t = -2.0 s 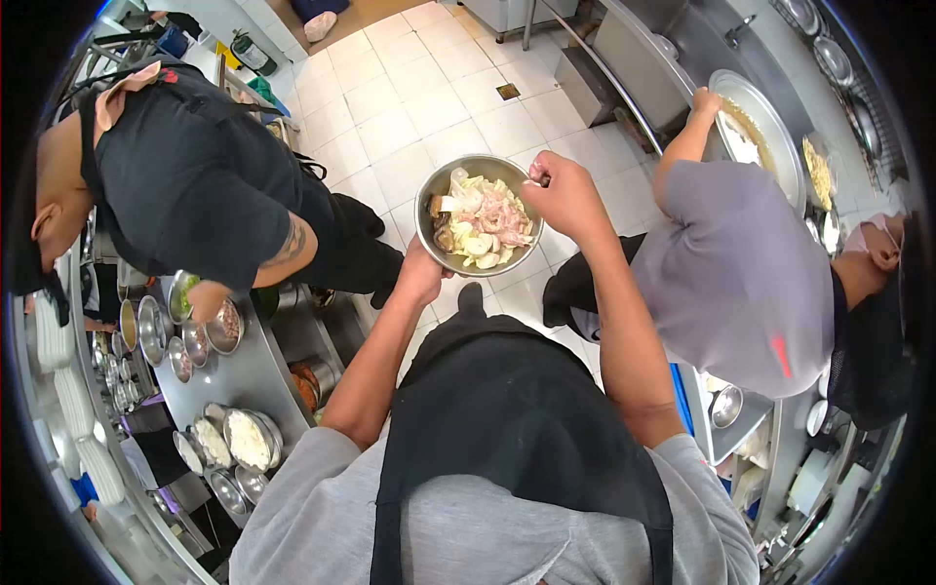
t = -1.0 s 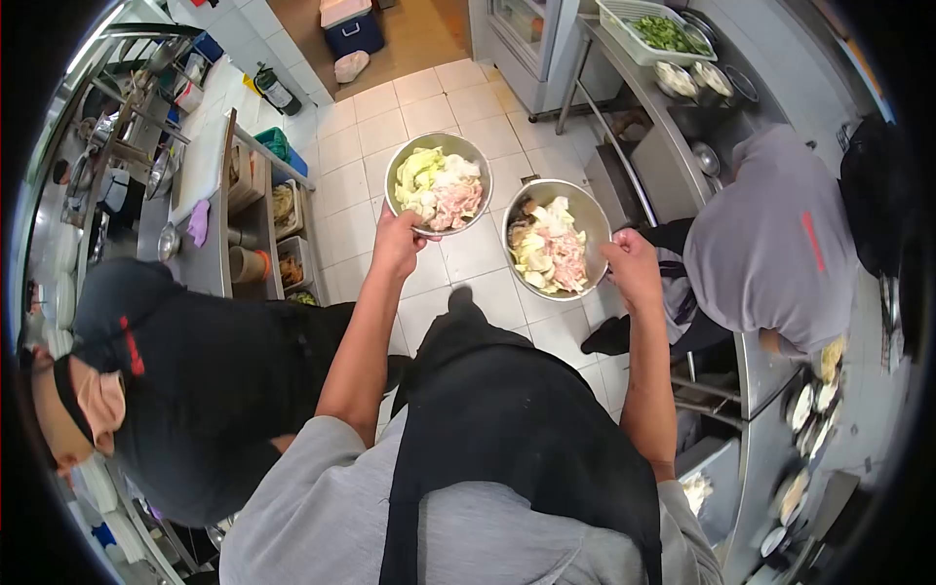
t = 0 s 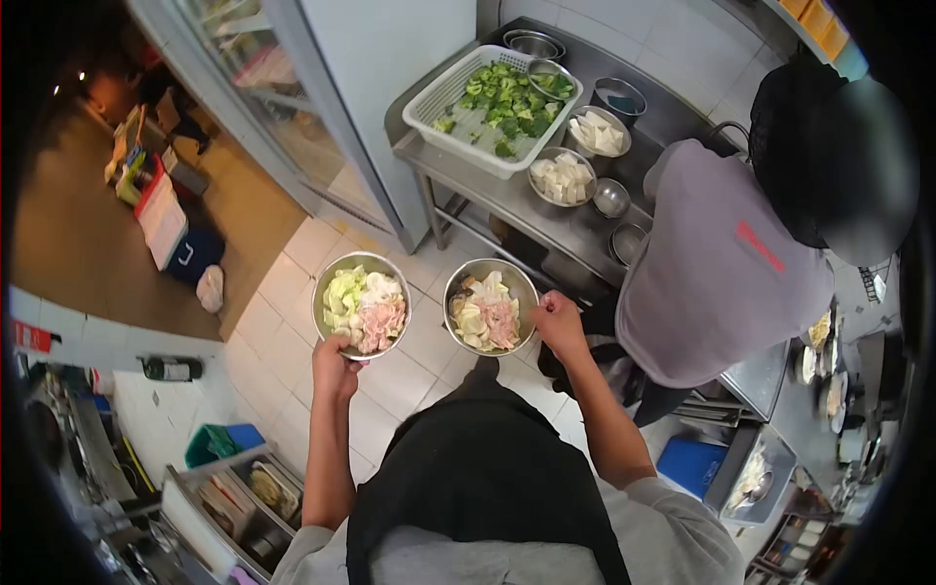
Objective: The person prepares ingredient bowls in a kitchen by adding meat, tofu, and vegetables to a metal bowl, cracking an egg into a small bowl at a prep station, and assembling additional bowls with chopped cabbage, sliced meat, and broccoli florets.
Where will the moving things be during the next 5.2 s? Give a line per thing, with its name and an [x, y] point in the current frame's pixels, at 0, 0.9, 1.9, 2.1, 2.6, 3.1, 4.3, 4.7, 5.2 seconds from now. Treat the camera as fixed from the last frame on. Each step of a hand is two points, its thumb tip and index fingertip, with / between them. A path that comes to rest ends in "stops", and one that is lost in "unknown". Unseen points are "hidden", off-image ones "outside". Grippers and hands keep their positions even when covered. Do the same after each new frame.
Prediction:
steel bowl of meat, tofu, mushrooms and cabbage: [490, 307] [551, 218] [620, 88] [604, 64] [542, 38] [529, 43] stops
steel bowl of cabbage, sliced meat and meatballs: [361, 306] [414, 152] [413, 155] [423, 146] [428, 147] [439, 123] [442, 103] [409, 135] [407, 138]
left hand: [344, 337]/[348, 326] [384, 147]/[398, 148] [385, 157]/[397, 159] [395, 148]/[407, 152] [405, 149]/[413, 151] [414, 119]/[422, 126] [417, 114]/[423, 111] [384, 140]/[393, 142] [379, 142]/[389, 144]
right hand: [535, 310]/[539, 313] [572, 266]/[576, 272] [650, 132]/[653, 134] [635, 102]/[639, 105] [566, 56]/[563, 58] [572, 46]/[569, 56] [434, 66]/[435, 58] [489, 111]/[495, 107] [467, 113]/[468, 105]

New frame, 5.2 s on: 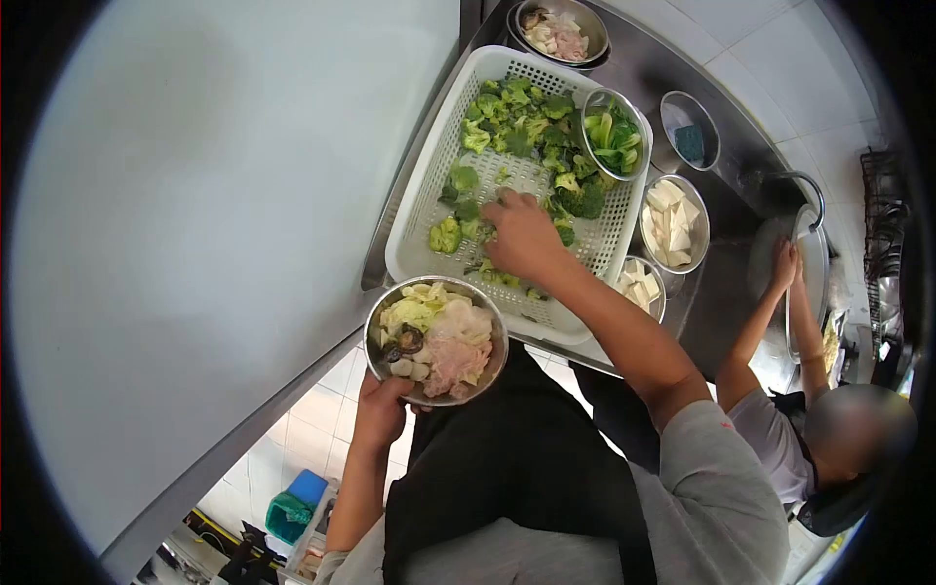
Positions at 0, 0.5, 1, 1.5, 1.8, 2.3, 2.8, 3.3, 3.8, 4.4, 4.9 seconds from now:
steel bowl of cabbage, sliced meat and meatballs: [436, 341] [431, 338] [431, 338] [427, 341] [432, 340] [435, 334] [422, 333] [403, 357] [412, 346] [453, 324] [416, 343]
pair of small broccoli florets: hidden hidden hidden hidden [498, 144] [472, 157] [423, 312] [393, 333] [404, 321] [450, 296] [402, 321]
pair of large broccoli florets: hidden hidden hidden hidden hidden hidden hidden [559, 225] [553, 257] [475, 297] [420, 308]
left hand: [408, 385]/[410, 354] [402, 378]/[407, 352] [403, 378]/[405, 353] [403, 382]/[403, 351] [404, 381]/[404, 353] [407, 379]/[406, 351] [405, 381]/[406, 348] [386, 403]/[386, 372] [389, 396]/[393, 365] [427, 372]/[421, 331] [396, 391]/[396, 356]
right hand: [500, 226]/[495, 201] [484, 211]/[480, 180] [512, 167]/[506, 152] [511, 140]/[507, 125] [500, 153]/[495, 148] [477, 165]/[471, 142] [442, 326]/[441, 290] [566, 238]/[559, 215] [562, 272]/[562, 242] [501, 309]/[486, 269] [564, 212]/[556, 191]

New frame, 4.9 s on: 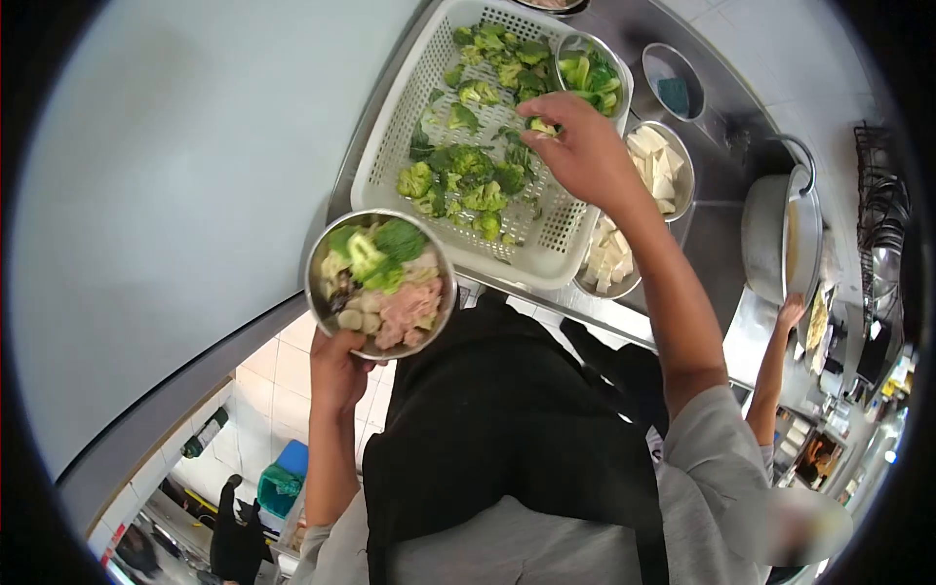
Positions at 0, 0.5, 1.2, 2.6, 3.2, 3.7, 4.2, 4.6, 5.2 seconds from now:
steel bowl of cabbage, sliced meat and meatballs: [380, 284] [377, 306] [383, 305] [382, 298] [381, 302] [381, 309] [383, 308] [383, 295] [372, 317]
pair of small broccoli florets: [366, 260] [362, 285] [370, 284] [372, 277] [367, 281] [368, 291] [369, 289] [375, 273] [358, 298]
pair of large broccoli florets: [385, 246] [380, 271] [390, 271] [391, 259] [385, 264] [385, 273] [387, 271] [394, 255] [375, 283]
single broccoli floret: hidden hidden hidden hidden hidden hidden [433, 187] [400, 171] [341, 321]
left hand: [359, 336]/[360, 299] [358, 357]/[359, 323] [360, 357]/[360, 325] [363, 351]/[357, 315] [360, 355]/[359, 323] [363, 364]/[364, 331] [363, 362]/[363, 328] [363, 348]/[350, 304] [353, 369]/[351, 336]
right hand: [535, 137]/[526, 117] [517, 211]/[504, 196] [449, 177]/[437, 161] [465, 183]/[456, 162] [479, 170]/[456, 142] [428, 210]/[417, 187] [428, 199]/[426, 190] [404, 186]/[387, 160] [471, 140]/[459, 118]

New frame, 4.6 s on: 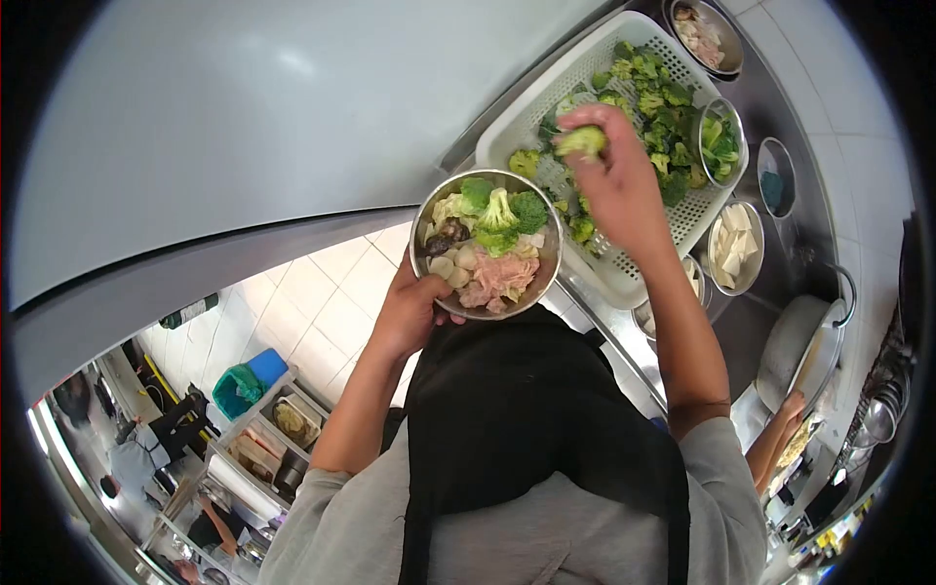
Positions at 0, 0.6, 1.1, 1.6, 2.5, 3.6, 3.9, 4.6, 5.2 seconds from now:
steel bowl of cabbage, sliced meat and meatballs: [486, 244] [460, 261] [466, 260] [476, 253] [487, 245] [485, 243] [485, 241] [483, 247] [479, 250]
pair of small broccoli florets: [487, 219] [454, 237] [460, 239] [471, 228] [484, 222] [484, 220] [483, 216] [481, 223] [476, 224]
pair of large broccoli florets: [513, 212] [476, 229] [482, 230] [498, 226] [511, 222] [511, 221] [511, 219] [508, 226] [503, 227]
single broccoli floret: [579, 142] [428, 251] [435, 251] [446, 240] [456, 230] [456, 228] [455, 223] [453, 228] [449, 231]
handful of broccoli florets: hidden hidden [554, 146] [621, 109] [688, 16] [699, 23] stops
left hand: [446, 286]/[443, 239] [423, 303]/[428, 270] [430, 302]/[436, 271] [436, 289]/[443, 261] [442, 279]/[452, 247] stops
right hand: [575, 156]/[573, 127] [616, 146]/[612, 122] [569, 172]/[563, 149] [621, 113]/[620, 96] outside [594, 120]/[595, 99] [647, 70]/[648, 53] [638, 92]/[635, 79] [634, 89]/[643, 74]

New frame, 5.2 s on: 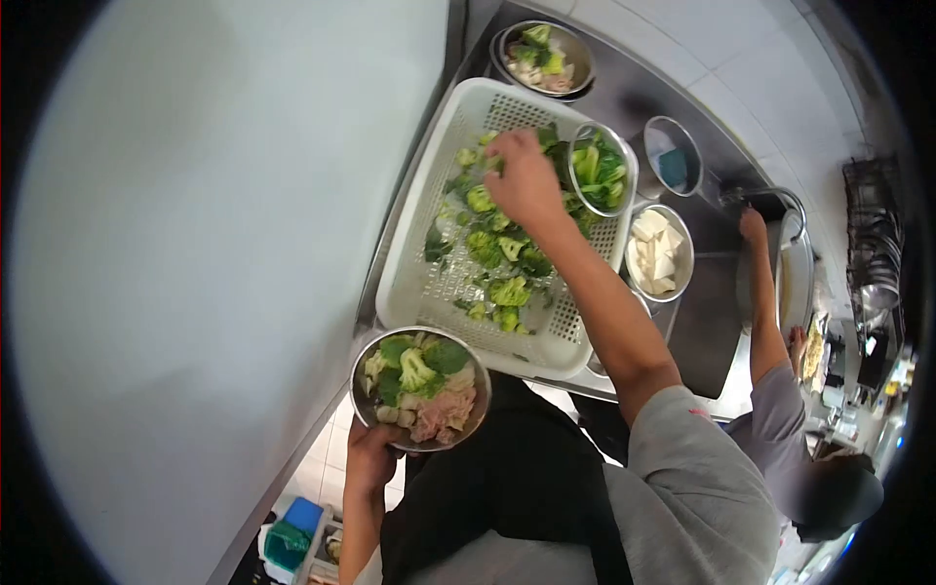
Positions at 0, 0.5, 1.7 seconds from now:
steel bowl of cabbage, sliced meat and meatballs: [420, 389] [425, 381] [431, 351]
pair of small broccoli florets: [408, 369] [412, 360] [420, 328]
pair of large broccoli florets: [431, 361] [438, 352] [446, 322]
single broccoli floret: [389, 385] [391, 377] [399, 344]
few small broccoli pieces: [494, 161] [573, 35] [543, 35]
left hand: [396, 429]/[394, 395] [398, 427]/[398, 387] [402, 396]/[406, 364]
right hand: [494, 172]/[496, 152] [585, 32]/[580, 23] [470, 164]/[472, 154]

